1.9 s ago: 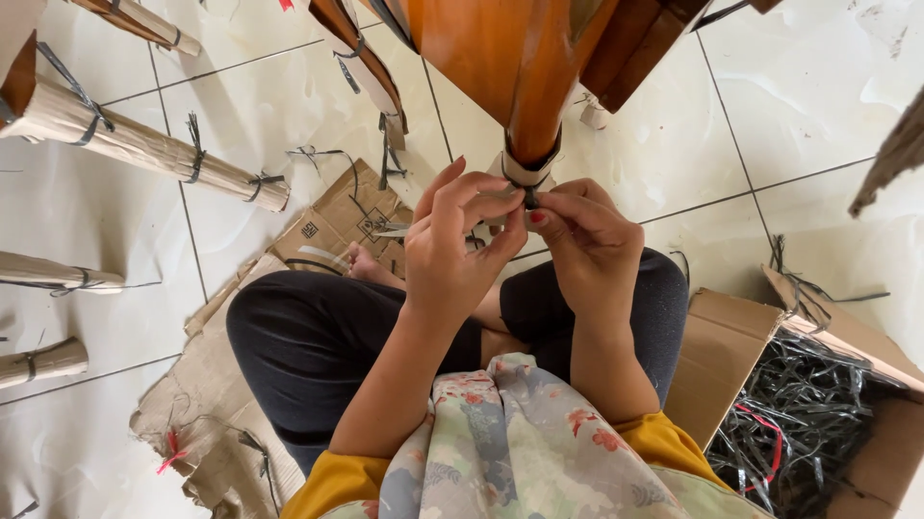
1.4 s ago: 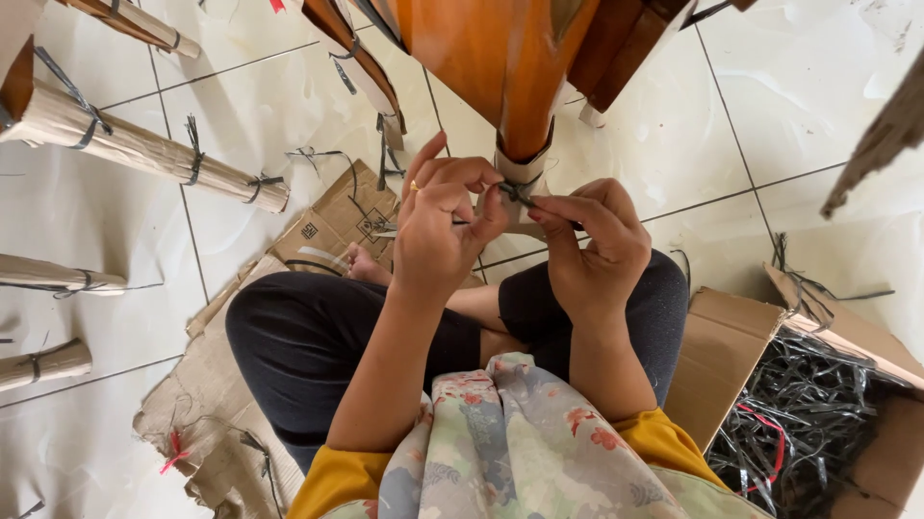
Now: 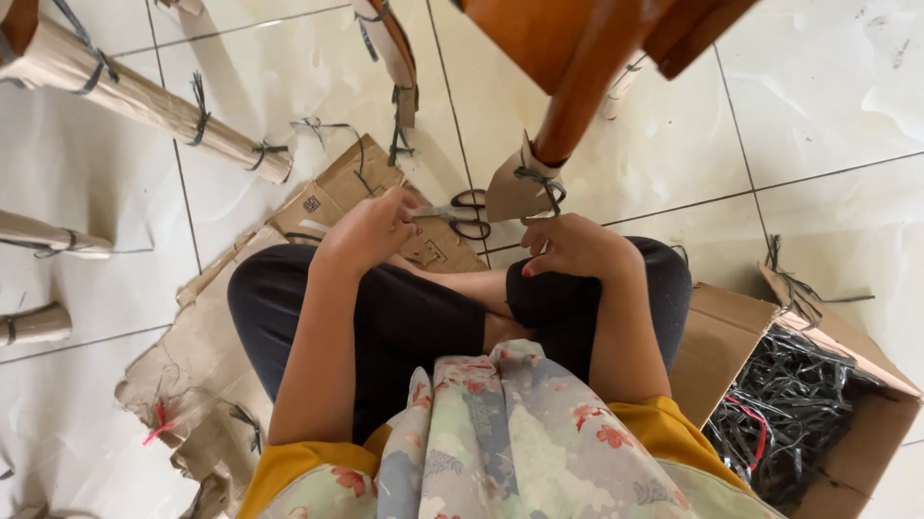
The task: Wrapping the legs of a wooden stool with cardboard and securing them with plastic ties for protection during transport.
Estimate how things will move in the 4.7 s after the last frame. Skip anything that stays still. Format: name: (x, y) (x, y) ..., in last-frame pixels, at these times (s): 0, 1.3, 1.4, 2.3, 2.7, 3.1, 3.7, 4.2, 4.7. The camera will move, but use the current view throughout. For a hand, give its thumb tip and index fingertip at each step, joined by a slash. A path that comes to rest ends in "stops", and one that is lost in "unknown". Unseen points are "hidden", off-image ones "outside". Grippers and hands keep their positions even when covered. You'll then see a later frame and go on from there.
long dark plastic tie: hidden hidden hidden hidden hidden (727, 329) (686, 319) (721, 298) (624, 268)
cardboard box of plastic ties: (787, 411) (787, 411) (787, 411) (822, 387) (785, 351) (768, 354) (777, 355) (756, 369) (756, 369)
left hand: (410, 232)/(411, 209) (626, 281)/(635, 283) (666, 298)/(670, 301) (667, 339)/(675, 321) (679, 319)/(696, 308) (669, 333)/(694, 318) (676, 337)/(708, 317) (738, 304)/(770, 302) (542, 217)/(561, 216)
right hand: (531, 270)/(531, 247) (641, 279)/(641, 273) (678, 289)/(680, 285) (708, 317)/(741, 314) (701, 327)/(720, 320) (725, 334)/(731, 326) (697, 321)/(700, 323) (708, 310)/(706, 307) (636, 282)/(623, 274)

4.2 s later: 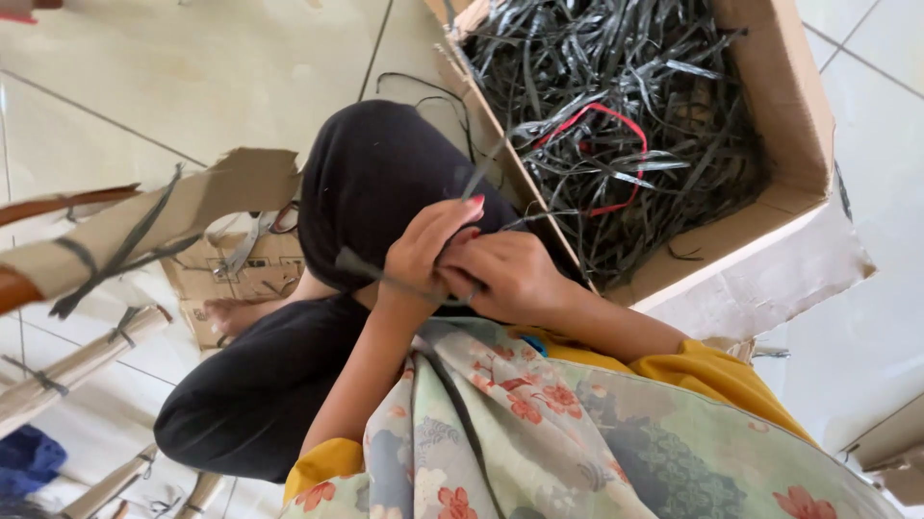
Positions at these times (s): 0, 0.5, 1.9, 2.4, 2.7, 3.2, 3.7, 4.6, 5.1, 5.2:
long dark plastic tie: (440, 245) (314, 351) (213, 268) (246, 303) (228, 337) (269, 298) (268, 306) (250, 339) (242, 342) (241, 340)
cardboard leg sleeve: (159, 219) (159, 219) (196, 305) (171, 319) (163, 327) (195, 311) (198, 301) (182, 319) (197, 303) (204, 296)
left hand: (467, 223)/(476, 205) (250, 355)/(255, 344) (154, 340)/(159, 329) (86, 373)/(110, 348) (85, 366)/(110, 345) (80, 384)/(112, 348) (184, 354)/(205, 326) (116, 373)/(140, 344) (124, 327)/(178, 302) (145, 340)/(180, 267)
right hand: (444, 263)/(442, 261) (297, 394)/(292, 387) (168, 277)/(178, 282) (166, 293)/(159, 279) (153, 313)/(129, 295) (199, 282)/(229, 284) (184, 280)/(228, 293) (169, 308)/(186, 297) (166, 311)/(169, 311) (169, 311)/(170, 309)

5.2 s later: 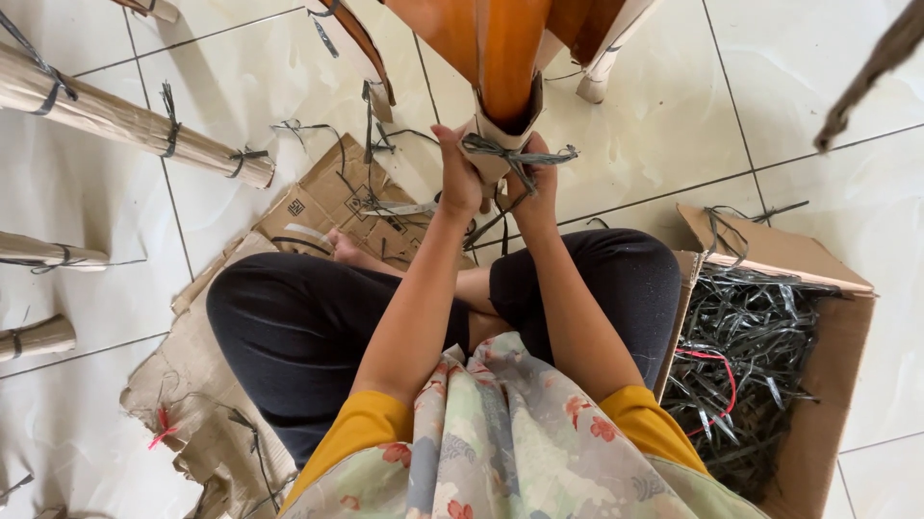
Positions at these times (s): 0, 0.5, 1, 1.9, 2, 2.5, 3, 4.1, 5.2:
long dark plastic tie: (505, 211) (534, 183) (539, 176) (480, 74) (486, 93) (442, 150) (450, 158) (509, 131) (526, 151)
cardboard leg sleeve: (497, 156) (491, 151) (537, 134) (535, 113) (534, 109) (527, 100) (511, 96) stops
left hand: (427, 128)/(504, 125) (455, 103)/(494, 136) (502, 79)/(529, 126) (493, 78)/(524, 80) (474, 84)/(507, 83) (448, 141)/(477, 154) (446, 153)/(472, 176) (520, 143)/(520, 139) (531, 146)/(522, 150)
right hand: (501, 145)/(501, 144) (565, 169)/(546, 161) (578, 134)/(622, 97) (515, 138)/(533, 120) (505, 125)/(524, 129) (510, 97)/(530, 100) (500, 104)/(521, 89) (552, 146)/(543, 145) (539, 160)/(569, 130)

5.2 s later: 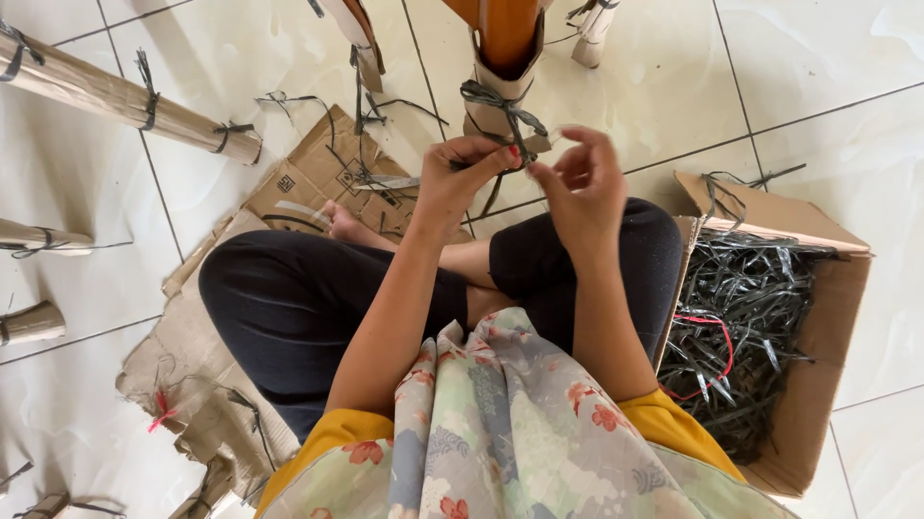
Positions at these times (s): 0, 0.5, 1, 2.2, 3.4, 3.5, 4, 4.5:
left hand: (522, 153)/(513, 156) (518, 157)/(513, 161) (513, 158)/(505, 155) (489, 141)/(502, 142) (484, 131)/(495, 139) (486, 133)/(497, 140) (506, 135)/(506, 147) (490, 129)/(494, 142)
right hand: (530, 165)/(562, 134) (557, 166)/(546, 125) (524, 193)/(524, 197) (515, 154)/(515, 160) (526, 178)/(527, 182) (523, 185)/(527, 188) (528, 198)/(525, 201) (539, 185)/(537, 173)

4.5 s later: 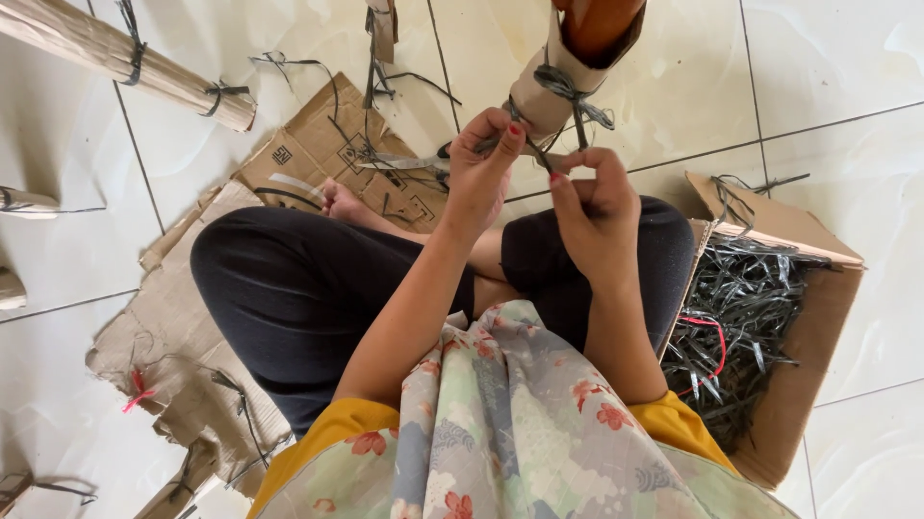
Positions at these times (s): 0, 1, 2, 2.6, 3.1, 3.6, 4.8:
long dark plastic tie: (533, 146) (552, 134) (564, 127) (584, 155) (569, 168) (554, 158) (564, 153)
left hand: (519, 120)/(519, 134) (505, 123)/(513, 109) (552, 144)/(551, 142) (556, 150)/(557, 134) (560, 171)/(555, 143) (555, 173)/(552, 149) (541, 156)/(541, 151)
right hand: (563, 183)/(563, 171) (556, 166)/(576, 183) (585, 145)/(583, 158) (529, 235)/(549, 242) (506, 263)/(518, 241) (588, 154)/(594, 157) (541, 161)/(549, 153)

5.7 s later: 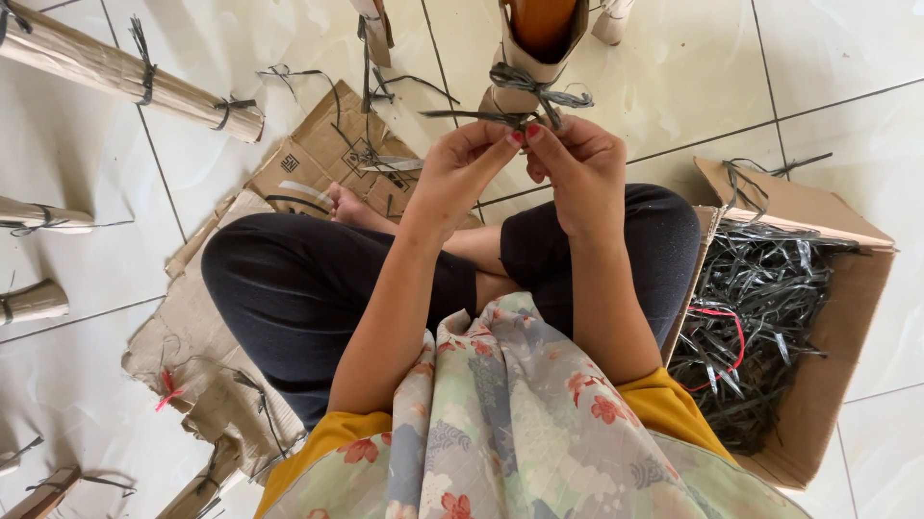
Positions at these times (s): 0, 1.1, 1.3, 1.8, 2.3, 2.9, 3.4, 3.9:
long dark plastic tie: (518, 121) (525, 127) (524, 127) (519, 131) (509, 87) stops
short dark plastic tie: hidden hidden hidden hidden (394, 169) (394, 169) (400, 128) (459, 170)
left hand: (525, 136)/(524, 146) (492, 125)/(499, 125) (476, 116)/(484, 123) (467, 117)/(465, 112) (359, 175)/(376, 160) (449, 207)/(447, 211) (427, 140)/(425, 158) (477, 205)/(472, 209)
right hand: (535, 129)/(532, 134) (553, 141)/(564, 139) (561, 137)/(573, 138) (554, 143)/(563, 149) (483, 207)/(483, 199) (445, 160)/(449, 156) (446, 166)/(442, 163) (478, 134)/(470, 143)

